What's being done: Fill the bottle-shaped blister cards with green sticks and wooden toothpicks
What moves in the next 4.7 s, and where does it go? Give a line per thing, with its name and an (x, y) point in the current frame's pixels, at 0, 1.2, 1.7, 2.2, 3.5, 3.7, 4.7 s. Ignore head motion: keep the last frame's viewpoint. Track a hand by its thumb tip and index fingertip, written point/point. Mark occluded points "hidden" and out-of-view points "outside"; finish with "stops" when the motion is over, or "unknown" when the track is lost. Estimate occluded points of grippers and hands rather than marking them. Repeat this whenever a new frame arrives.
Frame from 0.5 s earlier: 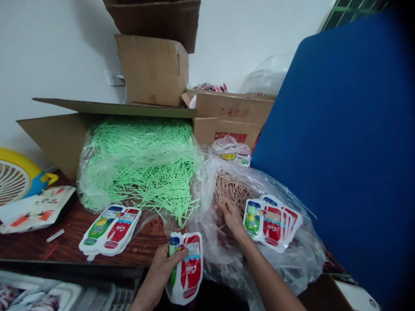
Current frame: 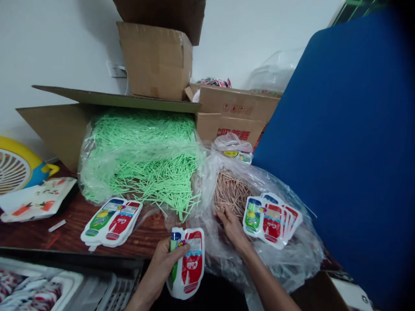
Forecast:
bottle-shaped blister card: (186, 262) (203, 261) (199, 254) (199, 252) (194, 252) (195, 252) (190, 246)
bunch of wooden toothpicks: (221, 210) (220, 218) (215, 224) (210, 237) (201, 239) (202, 238) (198, 234)
left hand: (191, 244)/(191, 249) (206, 249)/(206, 249) (206, 245)/(205, 235) (209, 243)/(209, 239) (200, 238)/(201, 239) (200, 237)/(202, 237) (196, 241)/(197, 233)
right hand: (219, 210)/(217, 211) (220, 212)/(219, 210) (213, 224)/(206, 216) (209, 225)/(205, 224) (213, 227)/(202, 227) (214, 224)/(204, 228) (197, 249)/(194, 233)

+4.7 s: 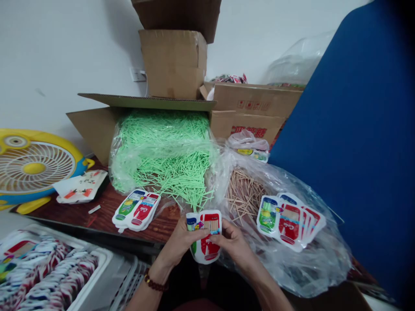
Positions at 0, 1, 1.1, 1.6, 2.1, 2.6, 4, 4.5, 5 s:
bottle-shaped blister card: (204, 236) (220, 239) (221, 240) (224, 242) (237, 241) (252, 252) (253, 246) (283, 231) (285, 230)
bunch of wooden toothpicks: (211, 225) (229, 229) (230, 230) (235, 232) (251, 239) hidden (268, 242) (297, 227) (299, 229)
stack of bottle-shaped blister cards: (290, 221) (290, 221) (290, 221) (290, 221) (290, 221) (290, 221) (290, 221) (295, 214) (289, 218)
left hand: (210, 232)/(211, 225) (225, 234)/(224, 232) (226, 234)/(225, 230) (225, 231)/(222, 227) (238, 241)/(230, 238) (250, 251)/(244, 243) (250, 234)/(247, 229) (272, 223)/(273, 201) (276, 227)/(276, 201)
right hand: (211, 238)/(208, 224) (230, 235)/(224, 226) (232, 236)/(226, 226) (232, 240)/(228, 230) (255, 246)/(249, 235) (275, 250)/(269, 252) (279, 235)/(280, 244) (327, 217)/(319, 216) (300, 195)/(302, 204)

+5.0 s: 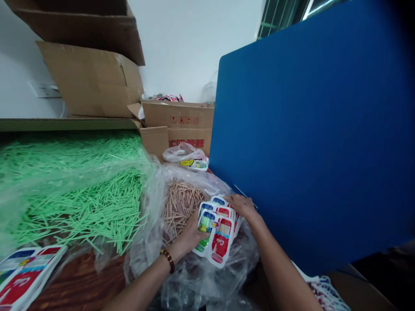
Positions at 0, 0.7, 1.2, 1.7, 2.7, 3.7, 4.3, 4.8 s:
bottle-shaped blister card: (214, 236) (213, 241) (215, 253) hidden hidden hidden hidden hidden
stack of bottle-shaped blister cards: (222, 220) (216, 232) (217, 244) (215, 229) (226, 223) (225, 224) (221, 226) (222, 227)
left hand: (207, 236)/(206, 208) (202, 244)/(199, 217) (211, 252)/(209, 213) (214, 232)/(209, 210) (224, 249)/(213, 200) (227, 236)/(215, 203) (223, 247)/(211, 211) (222, 247)/(210, 210)
right hand: (225, 196)/(230, 203) (228, 211)/(224, 208) (223, 224)/(216, 223) (217, 244)/(232, 216) unknown

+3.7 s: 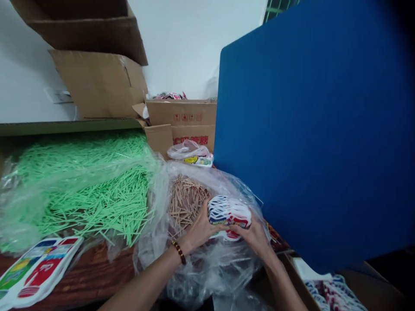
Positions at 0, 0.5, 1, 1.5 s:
left hand: (231, 226)/(218, 195) (226, 237)/(215, 203) (226, 237)/(214, 202) (224, 238)/(213, 205)
right hand: (232, 221)/(236, 203) (228, 230)/(235, 207) (231, 230)/(235, 207) (230, 232)/(232, 211)

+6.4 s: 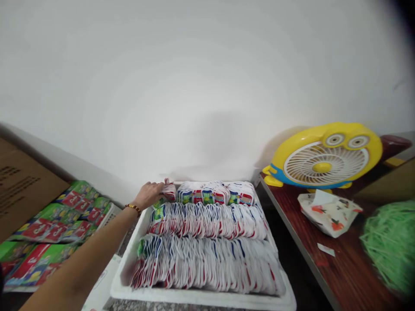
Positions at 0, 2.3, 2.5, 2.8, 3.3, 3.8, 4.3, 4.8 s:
left hand: (164, 195)/(164, 189) outside outside outside outside unknown

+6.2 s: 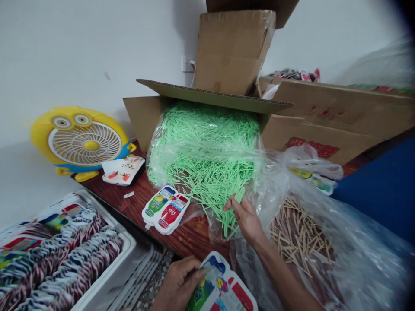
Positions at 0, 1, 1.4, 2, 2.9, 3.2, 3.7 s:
bottle-shaped blister card: (220, 289) (218, 298) (217, 300) (220, 300) (242, 309) (246, 300) (246, 271)
bunch of green sticks: (237, 197) (250, 212) (249, 216) (247, 221) (265, 252) (261, 254) (238, 258)
left hand: (205, 267)/(201, 285) (206, 265)/(201, 281) (206, 266)/(201, 283) (209, 267)/(204, 283) (232, 264)/(230, 279) (234, 259)/(233, 269) (237, 242)/(239, 248)
right hand: (234, 198)/(232, 198) (244, 210)/(241, 214) unknown

